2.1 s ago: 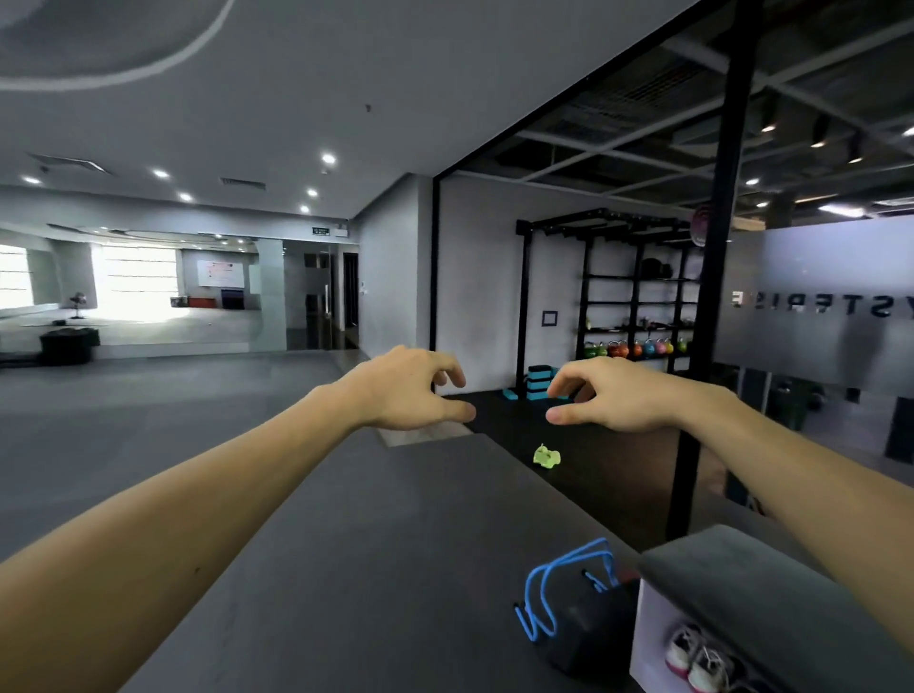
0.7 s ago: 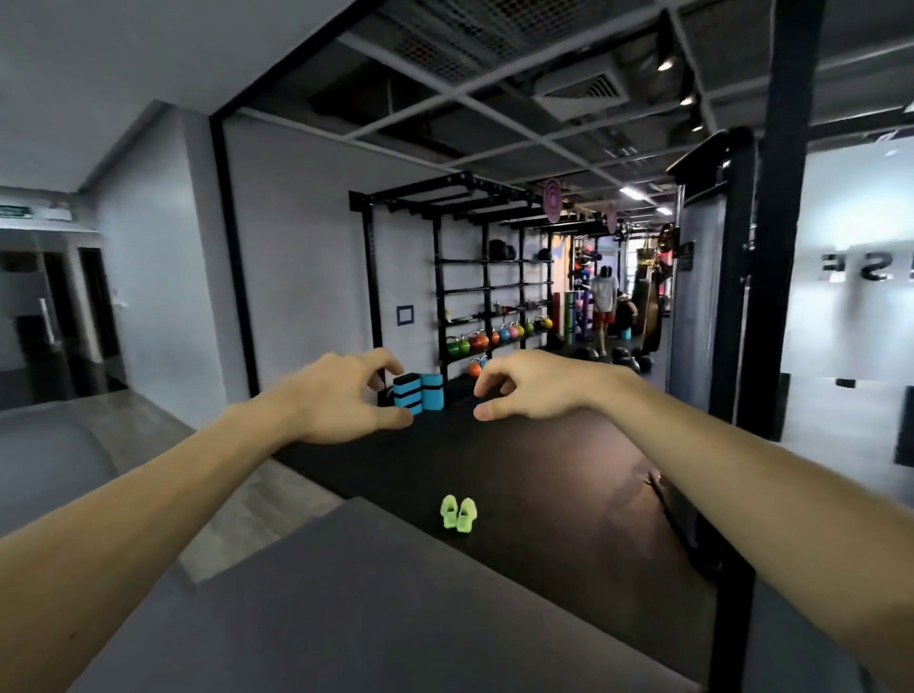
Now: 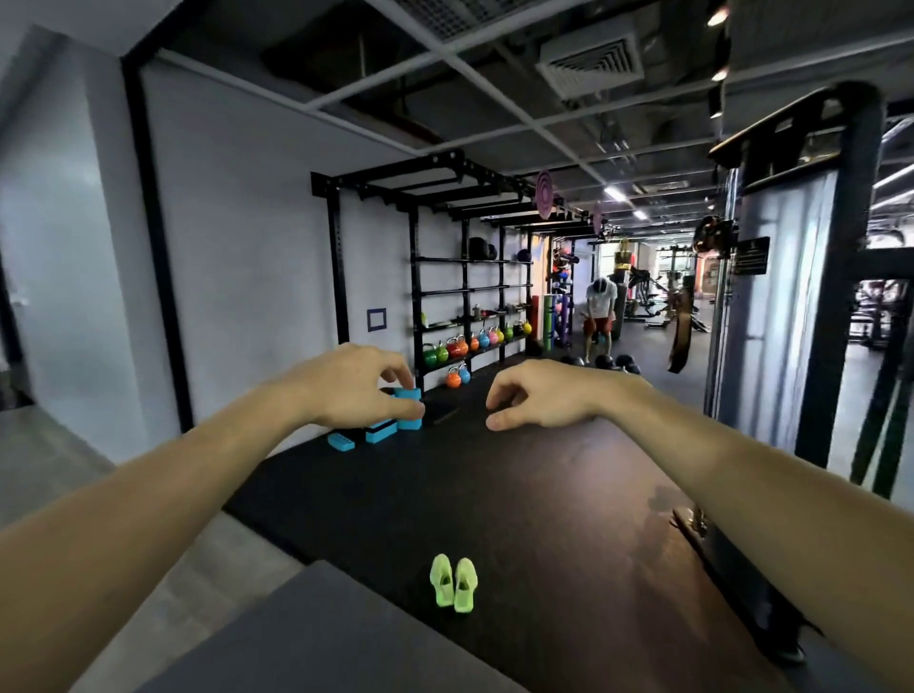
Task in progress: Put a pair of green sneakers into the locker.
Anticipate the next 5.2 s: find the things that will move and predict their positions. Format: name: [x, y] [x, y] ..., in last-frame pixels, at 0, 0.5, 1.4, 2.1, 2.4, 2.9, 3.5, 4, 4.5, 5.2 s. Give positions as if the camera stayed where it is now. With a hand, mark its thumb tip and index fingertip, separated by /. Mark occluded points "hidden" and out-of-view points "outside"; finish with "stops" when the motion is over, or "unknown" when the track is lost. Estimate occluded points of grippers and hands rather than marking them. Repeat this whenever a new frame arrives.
green sneaker: [441, 580] [441, 580] [441, 580] [441, 580] [441, 580] [441, 580] [442, 566] [446, 479] [451, 378] [445, 290]
green sneaker: [466, 584] [466, 584] [466, 584] [466, 584] [466, 584] [466, 584] [466, 572] [469, 480] [473, 376] [474, 284]
left hand: [429, 404]/[416, 386] [437, 357]/[436, 344] [429, 347]/[428, 341] [448, 443]/[450, 438] [451, 509]/[453, 503] [449, 591]/[448, 585] [448, 576]/[445, 571] [449, 491]/[446, 488] [451, 391]/[445, 386] [437, 314]/[434, 313]
right hand: [486, 420]/[484, 405] [472, 358]/[475, 354] [449, 347]/[453, 344] [463, 442]/[465, 437] [466, 506]/[470, 503] [455, 588]/[461, 583] [461, 580]/[459, 576] [462, 492]/[460, 488] [465, 389]/[463, 386] [459, 316]/[456, 309]

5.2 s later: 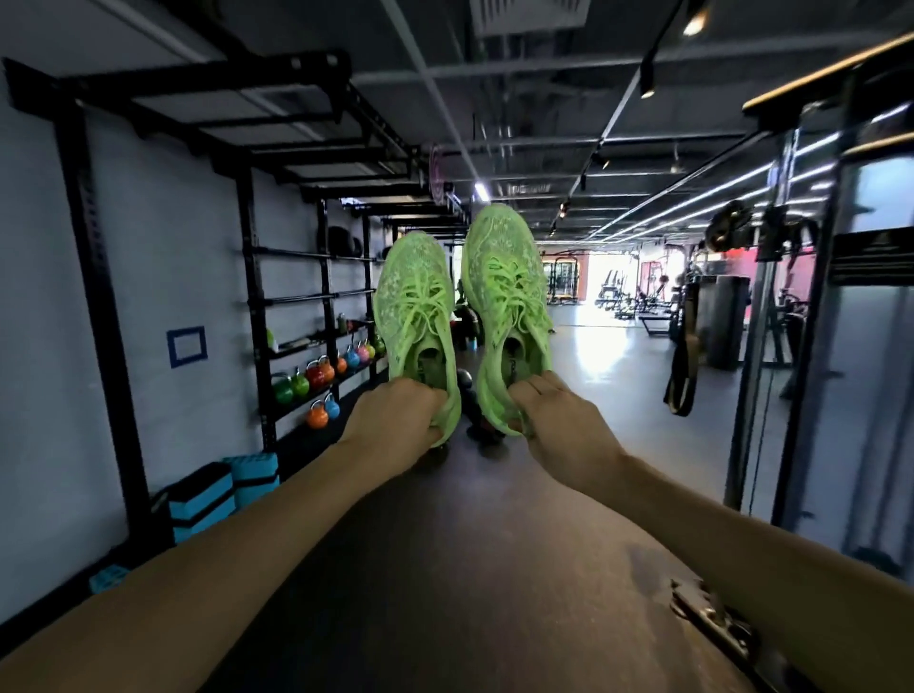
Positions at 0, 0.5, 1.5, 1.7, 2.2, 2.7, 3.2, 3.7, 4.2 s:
green sneaker: [418, 324] [619, 303] hidden hidden hidden hidden hidden hidden hidden
green sneaker: [507, 307] [821, 284] hidden hidden hidden hidden hidden hidden hidden
left hand: [441, 423]/[430, 417] [714, 528]/[673, 510] unknown
right hand: [533, 427]/[512, 402] outside/[884, 500] unknown

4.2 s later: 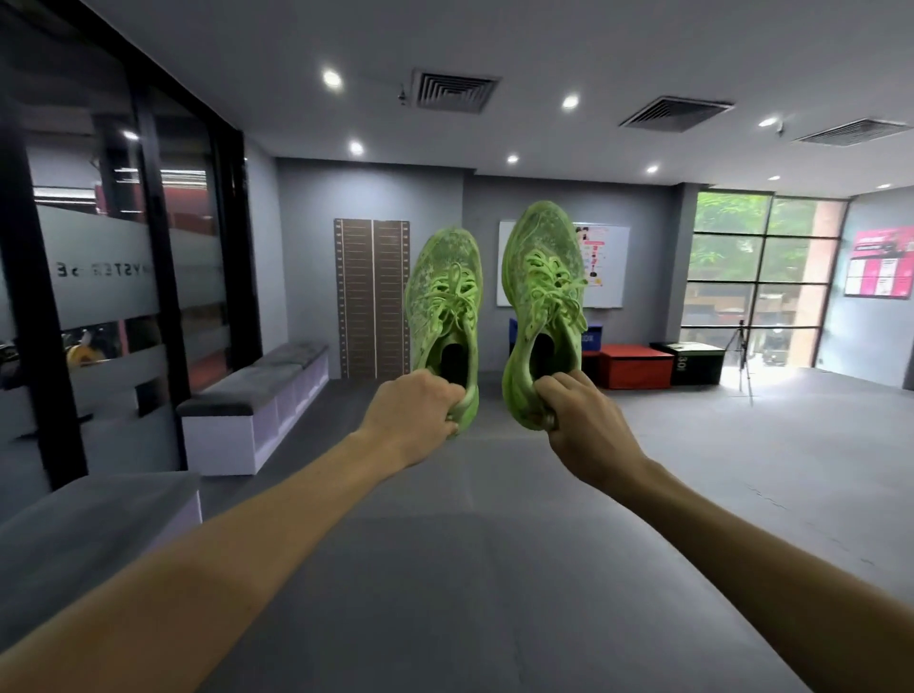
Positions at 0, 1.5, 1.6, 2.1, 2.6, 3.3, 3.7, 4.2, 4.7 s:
green sneaker: [446, 314] [352, 293] [331, 295] [263, 294] [240, 292] [215, 375] [220, 442] [238, 499] [207, 532]
green sneaker: [544, 303] [375, 292] [356, 292] [281, 290] [245, 290] [220, 368] [225, 432] [243, 487] [216, 518]
left hand: [460, 419]/[443, 412] [356, 323]/[358, 320] [338, 325]/[340, 321] [273, 322]/[276, 318] [248, 321]/[254, 315] [226, 403]/[231, 398] [235, 464]/[237, 460] [256, 514]/[256, 510] [224, 544]/[222, 540]
right hand: [555, 414]/[545, 407] [386, 323]/[385, 321] [370, 323]/[368, 320] [297, 319]/[294, 317] [260, 320]/[259, 317] [233, 397]/[236, 395] [241, 455]/[244, 453] [262, 502]/[265, 498] [233, 528]/[236, 522]

